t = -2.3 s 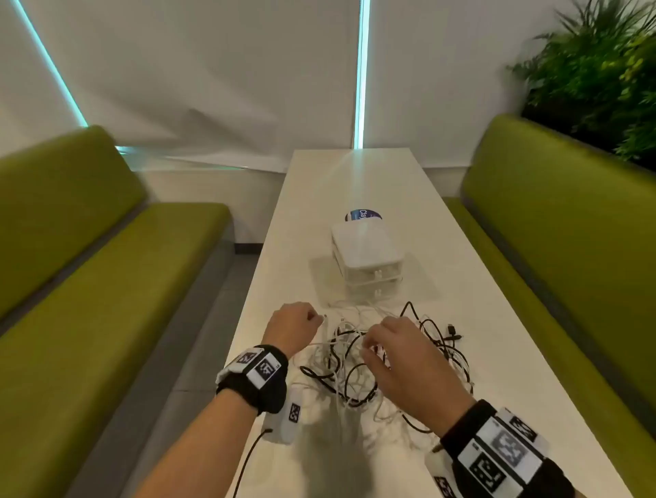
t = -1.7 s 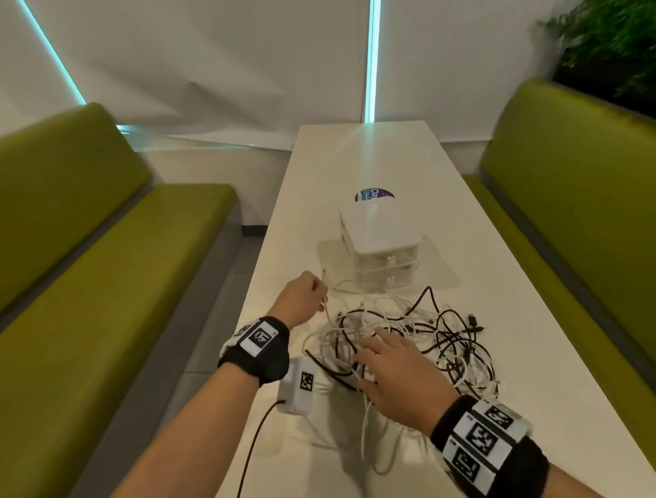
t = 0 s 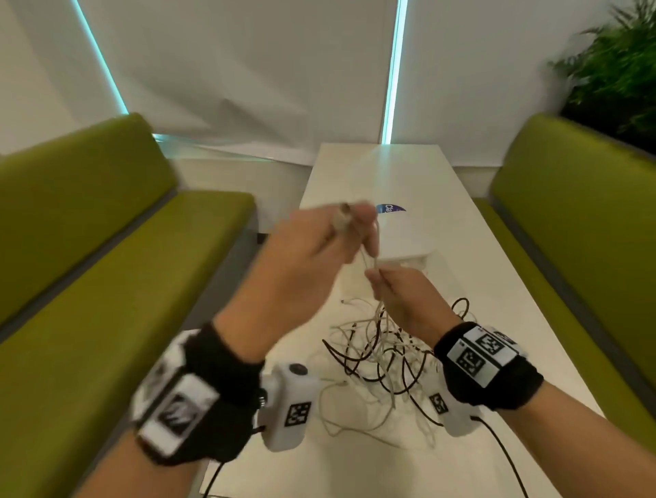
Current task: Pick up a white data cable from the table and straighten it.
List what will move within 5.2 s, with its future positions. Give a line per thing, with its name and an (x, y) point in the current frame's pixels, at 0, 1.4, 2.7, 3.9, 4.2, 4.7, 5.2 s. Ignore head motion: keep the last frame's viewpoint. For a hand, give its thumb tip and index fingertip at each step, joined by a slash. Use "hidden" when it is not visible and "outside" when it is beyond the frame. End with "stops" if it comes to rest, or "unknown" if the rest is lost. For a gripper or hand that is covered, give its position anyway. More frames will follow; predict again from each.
white data cable: (369, 257) (380, 284) (382, 304) (347, 283) (287, 283) (153, 292) (140, 286)
left hand: (371, 219)/(377, 254) (382, 278)/(392, 286) (407, 303)/(387, 304) (358, 271)/(347, 281) (305, 280)/(284, 294) (198, 289)/(197, 272) (189, 288)/(188, 287)
right hand: (368, 270)/(376, 297) (370, 309)/(376, 337) (384, 323)/(384, 345) (377, 335)/(377, 319) (341, 334)/(336, 328) (347, 348)/(343, 346) (350, 355)/(348, 362)

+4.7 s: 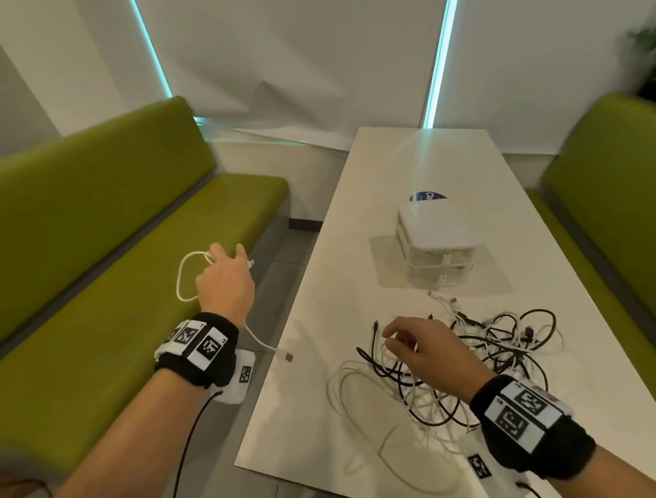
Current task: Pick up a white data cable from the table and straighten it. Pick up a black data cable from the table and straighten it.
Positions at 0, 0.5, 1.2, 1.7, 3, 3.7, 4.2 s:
white data cable: (195, 269) (184, 262) (361, 296) (382, 317) (304, 337) (311, 338) (344, 265)
thin black data cable: (384, 370) (384, 370) (384, 370) (384, 370) (393, 312) (391, 305) (390, 322)
left hand: (237, 269)/(236, 252) (229, 267)/(227, 267) (379, 283)/(365, 311) (381, 320)/(372, 329) (405, 265)/(436, 307) (402, 271)/(443, 313) (365, 248)/(382, 304)
right hand: (385, 338)/(380, 337) (388, 346)/(384, 353) (394, 346)/(392, 354) (400, 352)/(395, 354) (381, 321)/(385, 337) (386, 326)/(385, 337) (384, 335)/(406, 359)

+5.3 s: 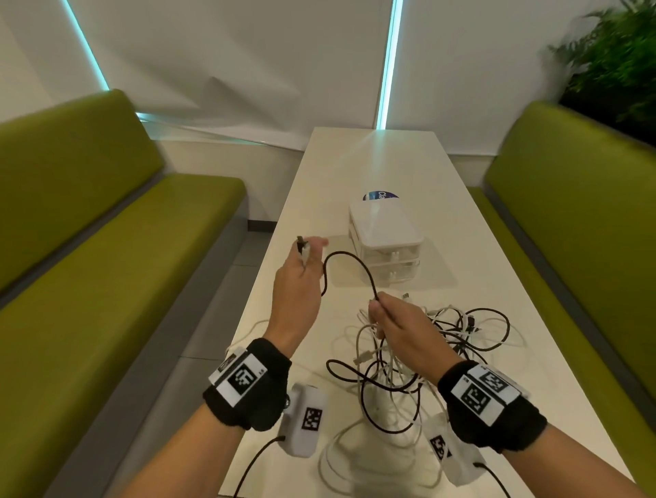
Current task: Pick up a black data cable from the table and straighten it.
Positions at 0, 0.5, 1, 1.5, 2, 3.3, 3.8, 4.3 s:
white data cable: (256, 327) (261, 331) (316, 257) (252, 322) (315, 253) (320, 266) (266, 334) (270, 333)
thin black data cable: (348, 255) (332, 289) (350, 285) (327, 241) (351, 269) (351, 275) (302, 307) (285, 256)
left hand: (315, 238)/(334, 250) (361, 309)/(366, 304) (331, 241)/(328, 277) (347, 252)/(372, 247) (330, 241)/(330, 275) (312, 264)/(321, 266) (368, 316)/(396, 279) (363, 299)/(370, 277)
right hand: (370, 303)/(374, 324) (358, 321)/(352, 324) (365, 311)/(372, 331) (359, 307)/(362, 330) (372, 316)/(377, 337) (380, 321)/(387, 341) (376, 324)/(380, 342) (373, 326)/(378, 335)

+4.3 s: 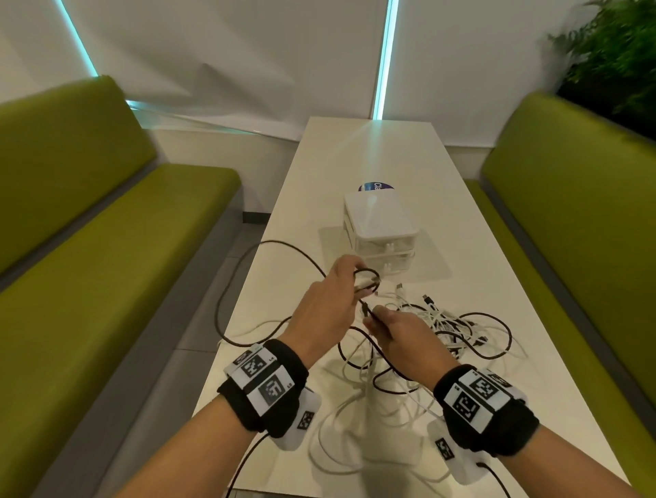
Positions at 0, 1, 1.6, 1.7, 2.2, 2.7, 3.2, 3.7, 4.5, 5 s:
white data cable: (261, 324) (232, 336) (231, 334) (231, 334) hidden hidden hidden hidden (206, 244) (211, 291)
thin black data cable: (277, 246) (347, 343) (343, 268) (344, 262) (307, 270) (257, 295) (264, 264) (257, 270) (217, 256) (261, 251)
tangle of white and black cables: (415, 344) (415, 344) (398, 335) (396, 334) (375, 317) (368, 331) (364, 326) stops
left hand: (356, 290)/(364, 268) (373, 314)/(353, 311) (320, 253)/(342, 262) (319, 246)/(337, 257) (281, 256)/(289, 261) (356, 287)/(363, 279) (342, 268)/(341, 273) (323, 267)/(324, 274) (195, 258)/(193, 255) (256, 253)/(254, 266)
right hand: (366, 318)/(372, 327) (365, 316)/(363, 322) (385, 303)/(389, 317) (384, 300)/(389, 313) (384, 281)/(378, 295) (363, 291)/(367, 300) (352, 290)/(352, 294) (349, 296)/(355, 301) (344, 308)/(342, 306) (347, 310)/(343, 310)

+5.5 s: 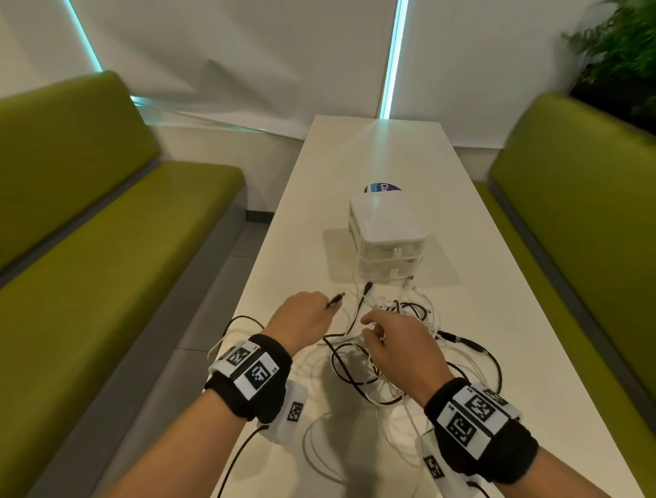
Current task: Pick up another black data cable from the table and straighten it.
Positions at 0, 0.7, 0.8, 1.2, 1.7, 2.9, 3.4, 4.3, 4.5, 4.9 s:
white data cable: (215, 349) (236, 341) (235, 345) (247, 341) (248, 338) (251, 345) (295, 265) (240, 331) (268, 246) (238, 325)
thin black data cable: (246, 319) (242, 328) (245, 327) (255, 327) (254, 325) (256, 337) (245, 335) (245, 322) (269, 239) (243, 315)
thick black data cable: (351, 378) (339, 346) (342, 339) (410, 284) (346, 288) (342, 369) (339, 304) (348, 302) (336, 285) (331, 322)
left hand: (339, 298)/(321, 317) (337, 284)/(335, 304) (350, 285)/(352, 307) (355, 267)/(362, 309) (335, 259)/(365, 270) (361, 268)/(375, 281) (316, 243)/(358, 284) (337, 257)/(328, 300) (289, 226)/(304, 260) (330, 273)/(350, 265)
right hand: (365, 325)/(359, 319) (358, 297)/(376, 336) (358, 288)/(352, 321) (379, 296)/(367, 289) (366, 333)/(340, 284) (336, 312)/(330, 308) (339, 313)/(331, 318) (353, 322)/(387, 348) (359, 321)/(389, 354) (348, 317)/(361, 352)

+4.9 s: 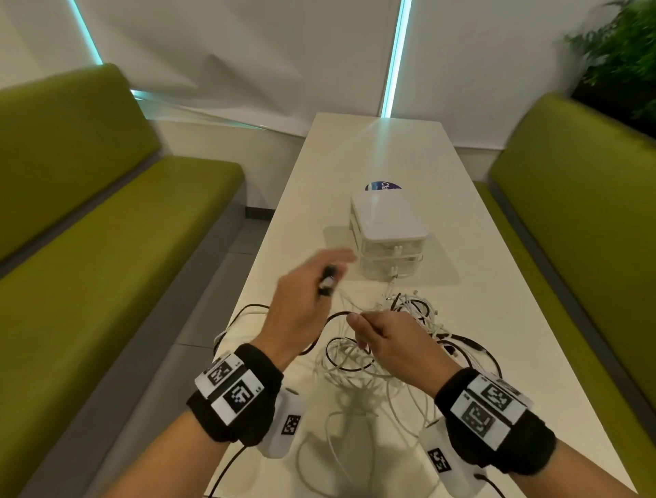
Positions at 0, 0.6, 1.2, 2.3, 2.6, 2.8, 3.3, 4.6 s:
thin black data cable: (246, 309) (239, 337) (250, 330) (243, 330) (246, 333) (247, 334) (233, 330) hidden
thick black data cable: (333, 317) (352, 274) (381, 297) (358, 290) (340, 222) (381, 282) (315, 255) (298, 241)
left hand: (333, 269)/(352, 261) (324, 236)/(321, 274) (377, 309)/(378, 307) (365, 283)/(352, 299) (301, 213)/(297, 244) (376, 305)/(368, 305) (312, 238)/(314, 257) (296, 226)/(298, 258)
right hand: (349, 313)/(362, 348) (365, 298)/(394, 326) (358, 321)/(367, 336) (362, 321)/(373, 331) (377, 310)/(387, 339) (357, 320)/(367, 337) (360, 318)/(383, 340) (368, 310)/(383, 330)

